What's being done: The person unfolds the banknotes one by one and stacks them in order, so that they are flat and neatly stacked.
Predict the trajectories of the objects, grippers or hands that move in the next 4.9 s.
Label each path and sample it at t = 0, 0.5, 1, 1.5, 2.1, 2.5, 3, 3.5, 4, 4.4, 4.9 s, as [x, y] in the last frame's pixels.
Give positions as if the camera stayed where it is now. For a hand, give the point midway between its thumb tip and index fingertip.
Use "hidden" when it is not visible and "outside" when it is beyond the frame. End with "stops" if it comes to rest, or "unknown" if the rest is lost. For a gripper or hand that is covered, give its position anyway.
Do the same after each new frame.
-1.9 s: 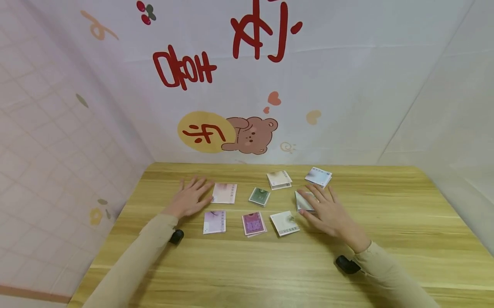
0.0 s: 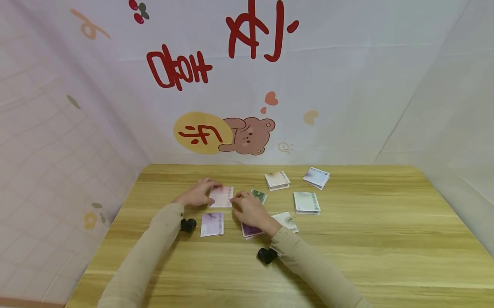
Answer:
pink 100-yuan banknote: [222, 197] [220, 197] [223, 194] [236, 190] [250, 191] [260, 193] [268, 193] [276, 195] [281, 197] [282, 198] [290, 200]
left hand: [218, 195] [216, 196] [218, 191] [228, 189] [243, 193] [253, 196] [267, 198] [280, 196] [280, 192] [277, 191] [277, 195]
right hand: [231, 206] [231, 207] [236, 202] [246, 198] [261, 193] [270, 194] [275, 194] [282, 194] [286, 196] [291, 197] [309, 199]

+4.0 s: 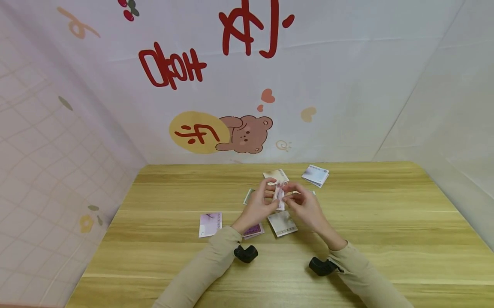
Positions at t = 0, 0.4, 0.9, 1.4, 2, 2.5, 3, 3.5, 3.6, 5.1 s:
pink 100-yuan banknote: [279, 197] [280, 197] [289, 199] [303, 203] [319, 212] [327, 221] [334, 228] [334, 228] [334, 229] [324, 231]
left hand: [279, 191] [275, 190] [275, 194] [284, 199] [299, 211] [307, 222] [313, 230] [313, 232] [313, 232] [297, 207]
right hand: [284, 195] [290, 196] [308, 198] [324, 201] [341, 205] [348, 214] [353, 221] [351, 224] [351, 225] [325, 212]

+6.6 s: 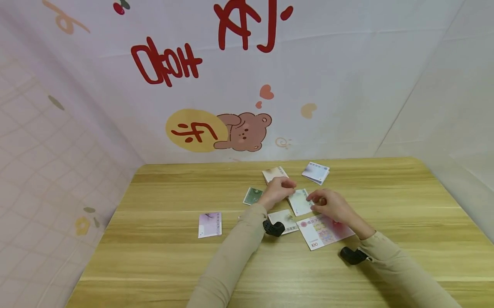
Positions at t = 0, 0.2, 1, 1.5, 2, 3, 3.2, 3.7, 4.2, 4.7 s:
green 50-yuan banknote: [301, 202] [300, 203] [297, 197] [298, 193] [301, 195] [307, 198] [309, 199] [312, 198] stops
left hand: [297, 190] [297, 193] [292, 188] [290, 187] [293, 193] [310, 201] [311, 200] [307, 194] [299, 188] [293, 185]
right hand: [312, 205] [311, 205] [313, 202] [313, 200] [316, 196] [315, 195] [314, 195] [319, 193] [331, 199] [337, 198]

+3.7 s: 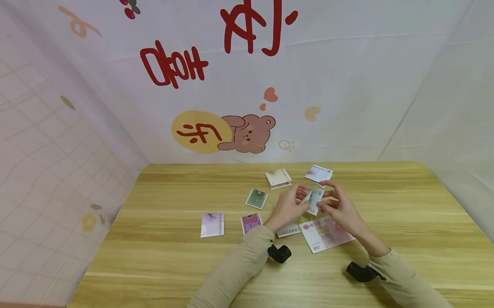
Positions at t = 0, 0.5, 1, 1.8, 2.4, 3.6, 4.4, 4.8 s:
green 50-yuan banknote: [314, 200] [314, 197] [312, 198] [322, 204] [330, 216] [333, 231] stops
left hand: [309, 196] [301, 190] [295, 187] [304, 203] [312, 216] [315, 237] stops
right hand: [322, 195] [334, 201] [339, 201] [351, 201] [355, 209] [351, 221] stops

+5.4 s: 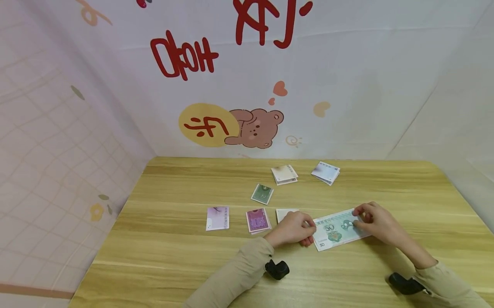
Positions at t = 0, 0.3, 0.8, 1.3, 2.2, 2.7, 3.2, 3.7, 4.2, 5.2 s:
left hand: [318, 232] [313, 226] [297, 210] [285, 200] [268, 190] [264, 184] [266, 181] [271, 172] [275, 173] [277, 179]
right hand: [357, 221] [358, 214] [349, 211] [334, 205] [306, 184] [296, 176] [293, 178] stops

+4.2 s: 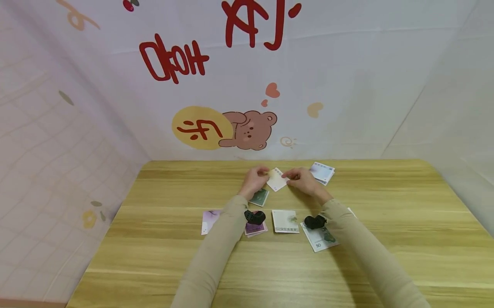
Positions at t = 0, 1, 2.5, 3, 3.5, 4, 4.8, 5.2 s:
tan 20-yuan banknote: [276, 179] [276, 184] [284, 189] [290, 193] [295, 193] [297, 195] [301, 198] [307, 199]
left hand: [270, 174] [272, 181] [276, 187] [280, 193] [294, 195] [298, 195] [290, 191] [290, 194]
right hand: [286, 180] [286, 181] [295, 190] [304, 192] [301, 193] [300, 195] [316, 196] [326, 197]

